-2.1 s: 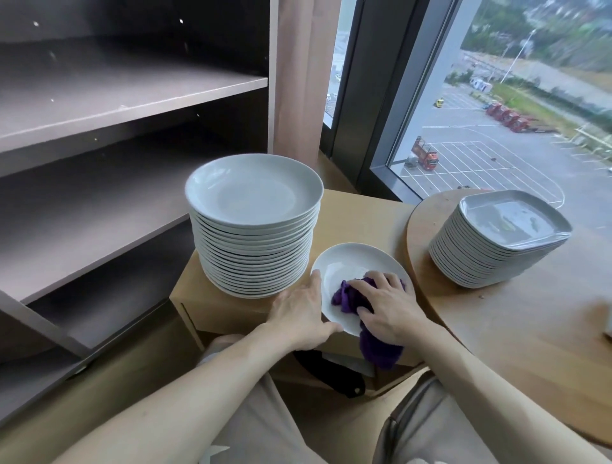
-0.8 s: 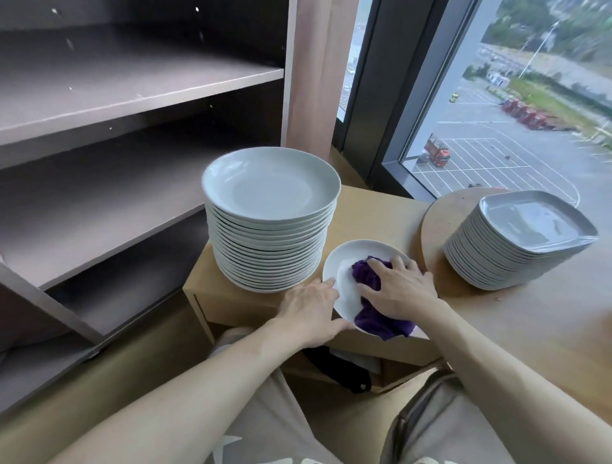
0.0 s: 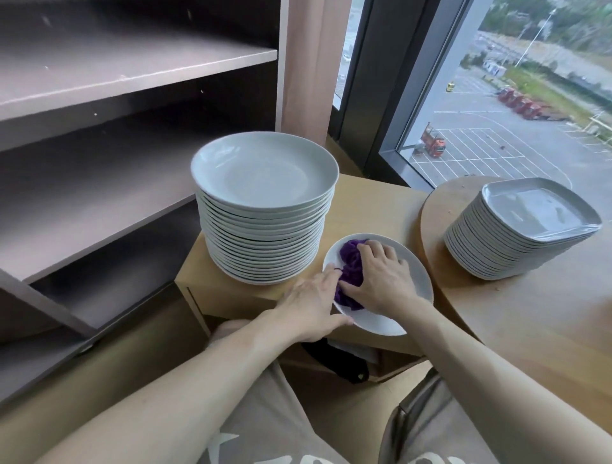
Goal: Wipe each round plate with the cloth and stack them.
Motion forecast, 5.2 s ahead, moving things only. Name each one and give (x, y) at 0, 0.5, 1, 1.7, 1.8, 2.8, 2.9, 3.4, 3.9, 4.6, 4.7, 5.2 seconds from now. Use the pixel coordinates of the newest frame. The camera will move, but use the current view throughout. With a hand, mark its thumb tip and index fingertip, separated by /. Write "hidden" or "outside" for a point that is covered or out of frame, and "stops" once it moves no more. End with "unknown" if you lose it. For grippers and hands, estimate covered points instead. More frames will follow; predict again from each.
purple cloth: (354, 273) (361, 254) (361, 281) (356, 261) (362, 271) (412, 306) (419, 301) (433, 291) (455, 262) (367, 212) (358, 212) (345, 253)
round white plate: (378, 283) (374, 276) (373, 276) (373, 279) (373, 279) (374, 280) (374, 281) (391, 249) (367, 160) (269, 163) (268, 162) (267, 159)
left hand: (352, 319)/(342, 272) (351, 308)/(336, 268) (350, 308)/(338, 255) (349, 309)/(342, 275) (349, 310)/(342, 284) (338, 314)/(352, 305) (342, 312)/(354, 307) (378, 271)/(366, 264) (318, 195)/(312, 193) (273, 209)/(250, 192) (274, 217)/(254, 178) (268, 226)/(253, 182)
right hand: (337, 278)/(359, 249) (350, 251)/(373, 235) (341, 295)/(366, 266) (340, 271)/(373, 247) (347, 286)/(378, 255) (402, 331)/(410, 280) (411, 323)/(417, 275) (421, 309)/(433, 265) (438, 274)/(461, 241) (344, 226)/(374, 185) (336, 225)/(367, 185) (329, 268)/(347, 238)

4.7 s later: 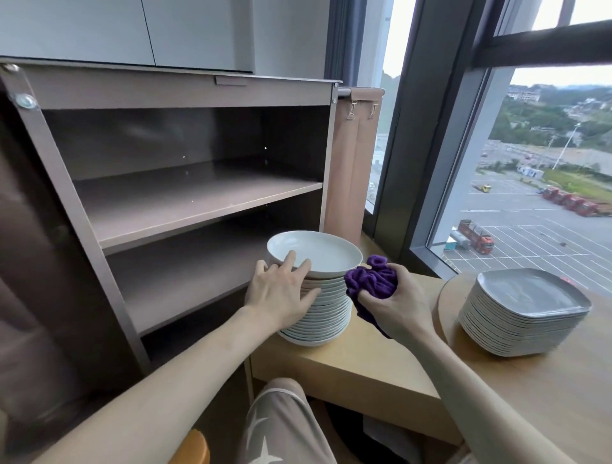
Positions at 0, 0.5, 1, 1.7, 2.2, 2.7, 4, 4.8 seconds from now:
purple cloth: (371, 284) (367, 318) (360, 327) (356, 331) (343, 335) (337, 327) (352, 282) (379, 336)
round white plate: (315, 253) (314, 251) (315, 249) (314, 252) (314, 255) (318, 248) (322, 219) (323, 218)
stack of round white plates: (314, 298) (314, 298) (314, 298) (314, 298) (313, 286) (313, 278) (318, 246) (319, 247)
left hand: (317, 286)/(306, 262) (313, 293)/(305, 264) (313, 290)/(303, 266) (304, 310)/(259, 255) (303, 339)/(277, 284) (293, 325)/(289, 280) (312, 291)/(297, 254) (325, 331)/(302, 306)
right hand: (357, 292)/(377, 268) (355, 327)/(369, 307) (348, 333)/(361, 317) (347, 336)/(359, 322) (327, 344)/(353, 309) (325, 333)/(354, 303) (342, 289)/(356, 260) (373, 347)/(389, 325)

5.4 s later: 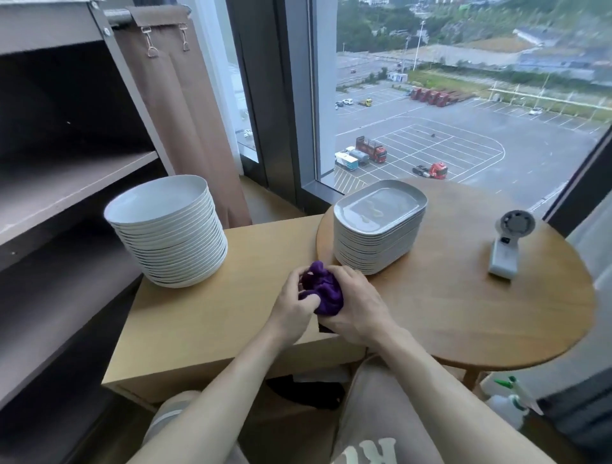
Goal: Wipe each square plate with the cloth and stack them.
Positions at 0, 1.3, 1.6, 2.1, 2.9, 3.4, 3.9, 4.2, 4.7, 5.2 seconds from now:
purple cloth: (322, 289) (427, 222) (415, 245) (379, 276) (305, 308) (303, 292) (335, 271) (360, 265) (315, 240) (287, 261)
stack of square white plates: (378, 228) (376, 233) (360, 251) (317, 277) (244, 301) (237, 299) (274, 285) (281, 284) stops
square white plate: (380, 207) (377, 215) (360, 233) (314, 260) (242, 287) (235, 285) (271, 269) (279, 268) (272, 270) (272, 270)
left hand: (317, 301)/(318, 273) (355, 225)/(345, 217) (327, 242)/(326, 238) (263, 279)/(286, 277) (188, 297)/(212, 286) (190, 296)/(207, 290) (230, 282)/(247, 281) (239, 278)/(248, 282) (250, 284)/(224, 256) (258, 290)/(230, 258)
right hand: (317, 315)/(320, 273) (416, 203)/(421, 214) (400, 220)/(400, 232) (362, 251)/(362, 257) (290, 283)/(291, 293) (294, 275)/(296, 280) (329, 250)/(330, 256) (353, 245)/(352, 250) (294, 220)/(311, 223) (282, 257)/(287, 236)

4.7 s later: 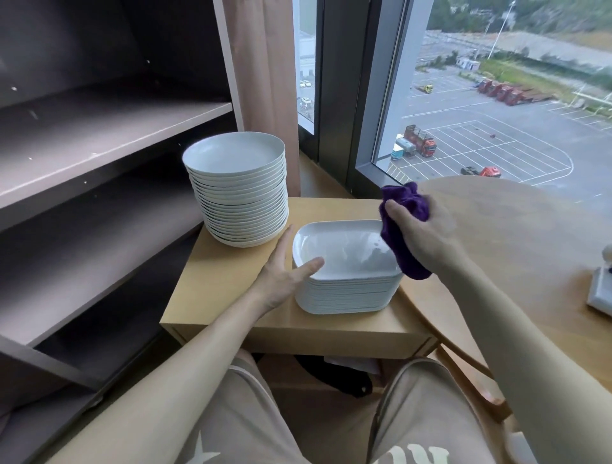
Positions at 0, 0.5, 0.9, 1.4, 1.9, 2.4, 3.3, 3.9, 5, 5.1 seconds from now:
purple cloth: (404, 228) (361, 244) (322, 248) (342, 248) (338, 240) (328, 242) (364, 241) (338, 243) (371, 233) (362, 233)
left hand: (324, 260)/(294, 225) (331, 269)/(299, 228) (325, 260)/(299, 233) (314, 269)/(304, 231) (327, 258)/(300, 228) (307, 241)/(300, 228) (306, 262)/(305, 230) (307, 239)/(305, 228) (307, 261)/(302, 232) (308, 257)/(302, 231)
right hand: (389, 201)/(399, 208) (358, 238)/(363, 216) (327, 233)/(326, 225) (352, 233)/(377, 226) (331, 235)/(329, 236) (309, 248)/(309, 245) (355, 246)/(374, 232) (313, 247)/(306, 237) (350, 244)/(341, 220) (338, 244)/(332, 224)

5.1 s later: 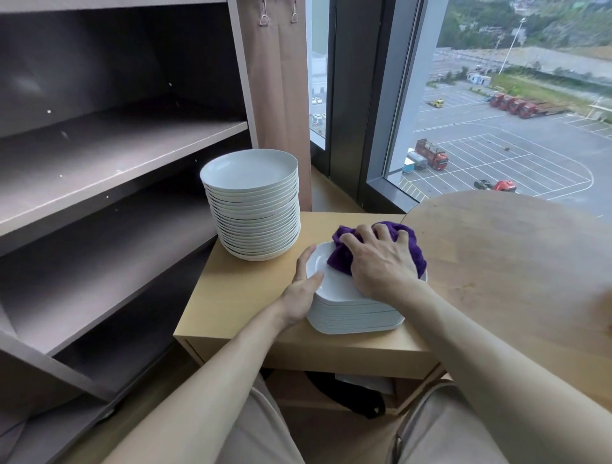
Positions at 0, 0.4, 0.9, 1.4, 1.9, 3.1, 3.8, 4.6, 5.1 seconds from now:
purple cloth: (375, 249) (360, 256) (390, 269) (398, 253) (364, 263) (388, 287) (407, 283) (402, 283) (398, 279)
left hand: (320, 271)/(314, 246) (322, 265)/(316, 242) (321, 269)/(319, 241) (320, 268)/(314, 243) (321, 262)/(317, 242) (361, 303)/(346, 279) (341, 293)/(333, 294) (337, 308)/(341, 245) (344, 306)/(350, 229)
right hand: (350, 259)/(344, 239) (322, 275)/(326, 261) (371, 274)/(368, 262) (373, 260)/(371, 253) (325, 275)/(334, 265) (384, 328)/(381, 288) (395, 312)/(400, 279) (392, 311)/(396, 277) (390, 314)/(394, 277)

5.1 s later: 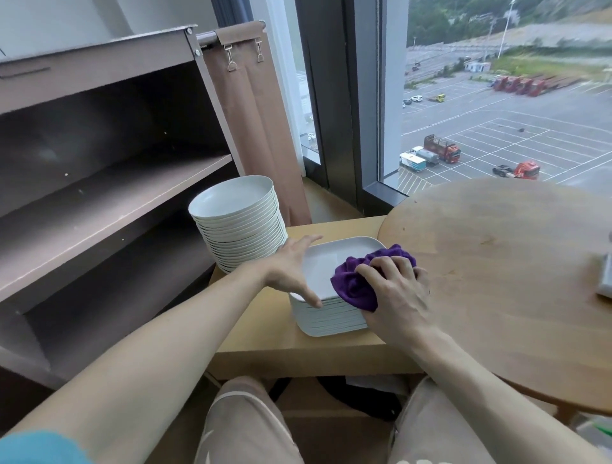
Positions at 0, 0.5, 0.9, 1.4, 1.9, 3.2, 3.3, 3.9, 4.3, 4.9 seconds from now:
purple cloth: (366, 276) (363, 276) (359, 282) (360, 284) (359, 283) (350, 286) (334, 288) (324, 259) (352, 250) (371, 283)
square white plate: (341, 267) (322, 271) (265, 283) (235, 316) (248, 316) (243, 304) stops
left hand: (320, 307)/(322, 236) (297, 311)/(299, 232) (245, 330)/(238, 273) (229, 356)/(210, 298) (229, 355)/(236, 296) (297, 289)/(292, 256) (298, 289)/(292, 257) (295, 273)/(294, 254) (297, 285)/(291, 255) (297, 280)/(293, 256)
right hand: (364, 309)/(362, 274) (361, 308)/(358, 275) (356, 310)/(355, 278) (355, 311)/(354, 281) (358, 314)/(353, 283) (328, 286)/(339, 293) (316, 288)/(323, 293) (296, 263)/(301, 252) (331, 249)/(333, 243) (347, 277)/(345, 272)

